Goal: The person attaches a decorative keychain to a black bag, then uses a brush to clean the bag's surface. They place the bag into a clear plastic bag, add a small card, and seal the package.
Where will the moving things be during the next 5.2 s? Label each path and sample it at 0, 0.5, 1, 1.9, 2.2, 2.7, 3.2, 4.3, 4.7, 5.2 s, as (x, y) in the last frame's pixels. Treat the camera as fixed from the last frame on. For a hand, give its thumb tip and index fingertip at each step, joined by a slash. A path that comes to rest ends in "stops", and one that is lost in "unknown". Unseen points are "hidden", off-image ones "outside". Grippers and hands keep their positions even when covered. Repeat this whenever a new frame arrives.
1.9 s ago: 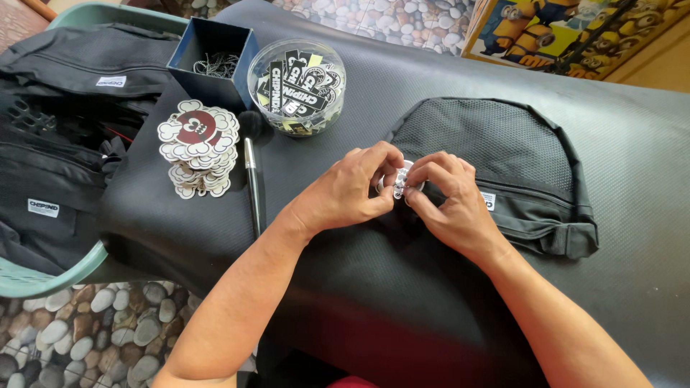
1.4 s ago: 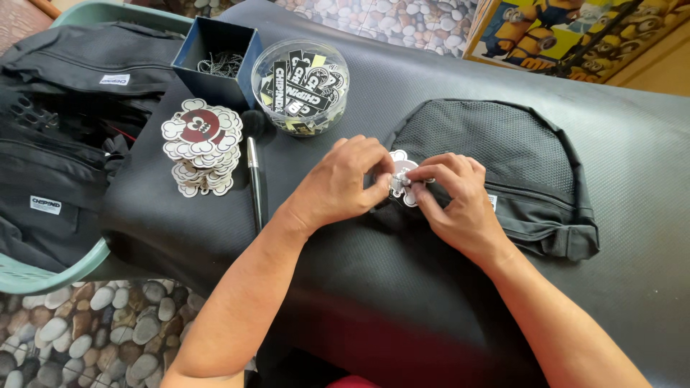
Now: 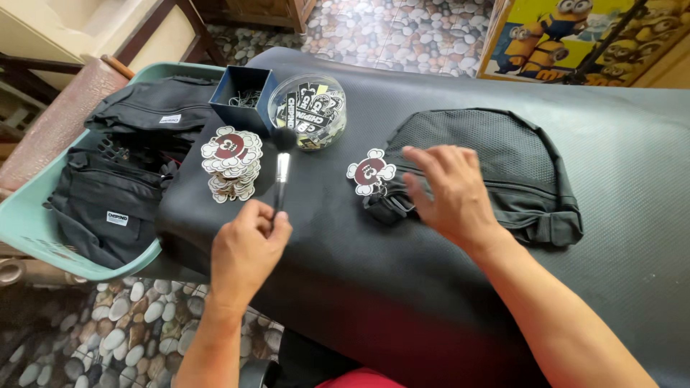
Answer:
black makeup brush: (281, 183) (491, 128) (480, 142) (604, 137) (567, 164) (600, 159) (589, 171) (515, 166) (487, 118) (506, 101)
left hand: (283, 218)/(271, 222) (427, 161)/(408, 161) (392, 154)/(389, 143) (394, 150)/(390, 142) (394, 148)/(391, 141) (396, 150)/(393, 136) (392, 148)/(394, 137) (389, 161)/(387, 146) (386, 167)/(387, 144) (387, 170)/(386, 144)
right hand: (406, 175)/(405, 150) (477, 128)/(481, 120) (463, 143)/(460, 142) (586, 128)/(584, 137) (558, 149)/(551, 158) (593, 143)/(586, 149) (567, 165)/(580, 170) (510, 161)/(518, 169) (478, 122)/(475, 110) (493, 106)/(499, 94)

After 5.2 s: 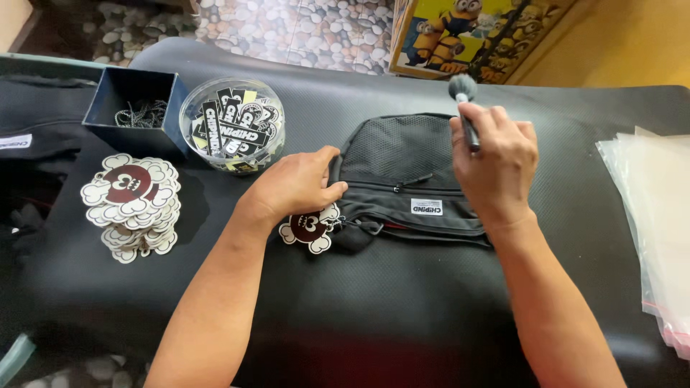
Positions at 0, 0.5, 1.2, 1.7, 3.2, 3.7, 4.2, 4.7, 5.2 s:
black makeup brush: (467, 113) (538, 141) (545, 171) (542, 169) (512, 141) (581, 174) (556, 182) (503, 179) (476, 143)
left hand: (344, 190)/(336, 157) (354, 187)/(337, 156) (350, 194)/(338, 155) (345, 197)/(336, 158) (340, 185)/(341, 152) (341, 184)/(341, 153) (345, 182)/(343, 151) (345, 170)/(344, 146) (358, 149)/(343, 140)
right hand: (454, 118)/(459, 106) (537, 128)/(539, 139) (544, 150)/(542, 168) (545, 150)/(539, 165) (511, 140)/(509, 138) (625, 137)/(580, 170) (584, 137)/(547, 181) (519, 147)/(503, 172) (467, 152)/(469, 138)

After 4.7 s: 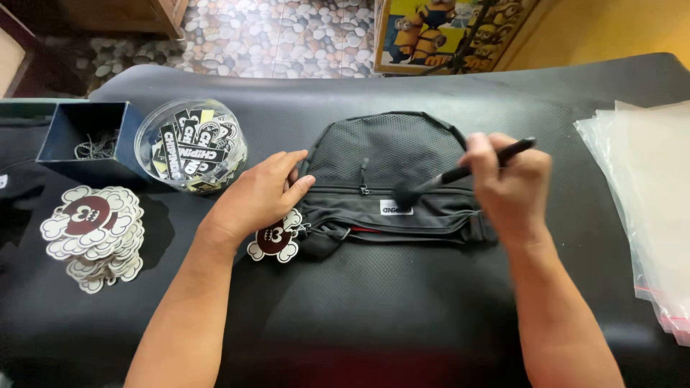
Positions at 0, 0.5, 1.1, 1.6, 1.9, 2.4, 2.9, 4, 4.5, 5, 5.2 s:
black zippered bag: (392, 180) (392, 180) (392, 180) (400, 178) (406, 166) (416, 177) (390, 234) stops
skull and crossbones keychain tag: (274, 237) (274, 237) (274, 237) (304, 230) (330, 196) (517, 40) (428, 125) stops
black makeup brush: (464, 172) (428, 139) (528, 159) (433, 206) (440, 203) (542, 156) (515, 176) (467, 140) (431, 139) (432, 136) (461, 125)
left hand: (308, 180)/(307, 155) (311, 158)/(305, 149) (312, 194)/(297, 154) (321, 176)/(331, 153) (309, 170)/(312, 111) (326, 173)/(336, 152) (317, 170)/(306, 159) (354, 185)/(352, 160) (365, 189)/(362, 170) (362, 176)/(364, 183) (364, 176)/(366, 183)
right hand: (476, 138)/(463, 165) (420, 149)/(420, 135) (571, 116)/(544, 142) (373, 236)/(365, 196) (396, 203)/(394, 171) (508, 138)/(491, 145) (538, 112)/(513, 138) (466, 127)/(466, 135) (435, 133)/(432, 129) (437, 122)/(436, 131) (464, 108)/(465, 126)

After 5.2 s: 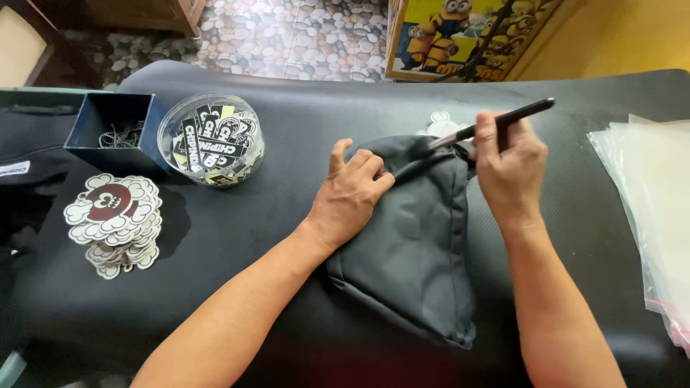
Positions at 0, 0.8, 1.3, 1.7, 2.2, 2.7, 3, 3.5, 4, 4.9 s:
black makeup brush: (480, 129) (421, 174) (416, 167) (400, 220) (488, 199) (478, 152) (457, 158) (476, 145) (490, 129) (512, 166)
left hand: (379, 176)/(381, 184) (343, 176)/(335, 179) (341, 176)/(342, 178) (345, 178)/(343, 179) (386, 275)/(383, 252) (383, 236)/(380, 224) (347, 194)/(342, 183) (349, 182)/(343, 173) (380, 187)/(383, 159) (381, 193)/(380, 175)
right hand: (484, 113)/(483, 131) (418, 167)/(414, 170) (418, 168)/(410, 158) (402, 209)/(391, 218) (492, 175)/(483, 187) (472, 139)/(477, 149) (452, 152)/(447, 155) (472, 142)/(466, 139) (503, 120)/(505, 118) (488, 145)/(496, 156)

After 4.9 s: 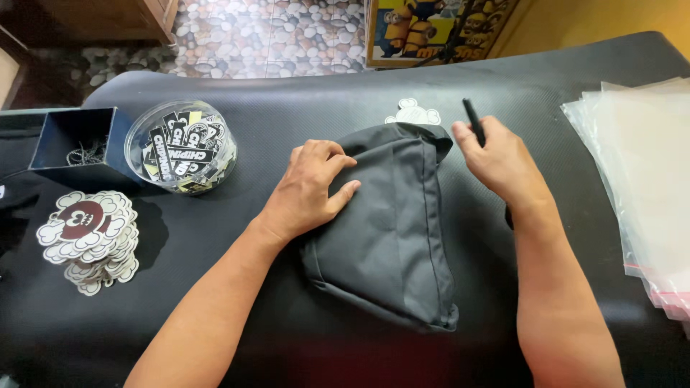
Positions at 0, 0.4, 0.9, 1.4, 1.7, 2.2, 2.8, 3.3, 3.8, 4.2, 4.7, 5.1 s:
black zippered bag: (383, 224) (384, 218) (376, 224) (360, 195) (392, 207) (388, 215) stops
skull and crossbones keychain tag: (412, 115) (393, 120) (360, 127) (312, 143) (344, 149) (360, 151) (339, 122) (353, 128) (365, 147) stops
black makeup brush: (483, 145) (467, 158) (435, 203) (459, 161) (475, 153) (530, 105) (412, 187) (447, 122) (470, 116) (407, 207) (482, 132) (476, 137)
left hand: (355, 185)/(352, 168) (373, 197)/(360, 173) (360, 171)/(357, 157) (284, 157)/(295, 142) (328, 151)/(326, 141) (363, 181)/(353, 144) (327, 141)/(329, 142) (343, 148)/(340, 145) (342, 170)/(334, 145) (338, 185)/(331, 153) (330, 185)/(335, 136) (328, 184)/(345, 151)
right hand: (457, 127)/(467, 138) (435, 125)/(434, 125) (430, 179)/(394, 167) (435, 137)/(449, 146) (439, 138)/(461, 145) (543, 77)/(529, 95) (412, 167)/(408, 186) (444, 117)/(442, 119) (478, 102)/(464, 109) (401, 200)/(406, 211) (492, 98)/(480, 128) (483, 101)/(470, 133)

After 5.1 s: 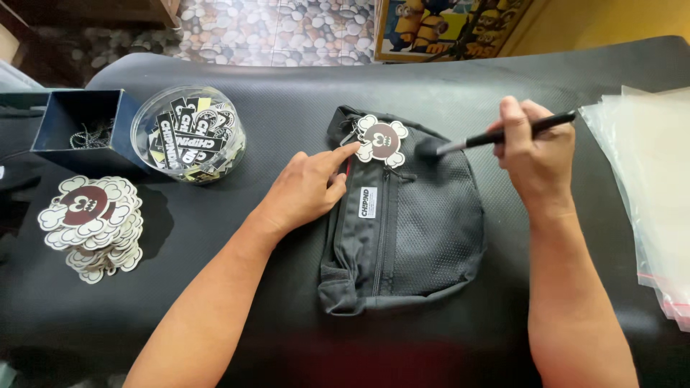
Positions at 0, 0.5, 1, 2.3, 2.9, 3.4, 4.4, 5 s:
black makeup brush: (496, 137) (486, 152) (454, 213) (353, 187) (207, 243) (204, 239) hidden hidden
clear plastic bag with pink strip: (650, 194) (650, 194) (650, 194) (650, 194) (650, 194) (650, 194) (650, 194) outside
left hand: (339, 178)/(358, 146) (342, 178)/(345, 134) (338, 178)/(359, 145) (356, 175)/(354, 133) (359, 161)/(344, 130) (354, 167)/(331, 134) (350, 175)/(334, 143) (352, 178)/(334, 144)
right hand: (508, 99)/(491, 132) (502, 104)/(483, 142) (441, 170)/(451, 203) (350, 210)/(336, 188) (183, 273)/(190, 287) (437, 190)/(435, 173) outside outside

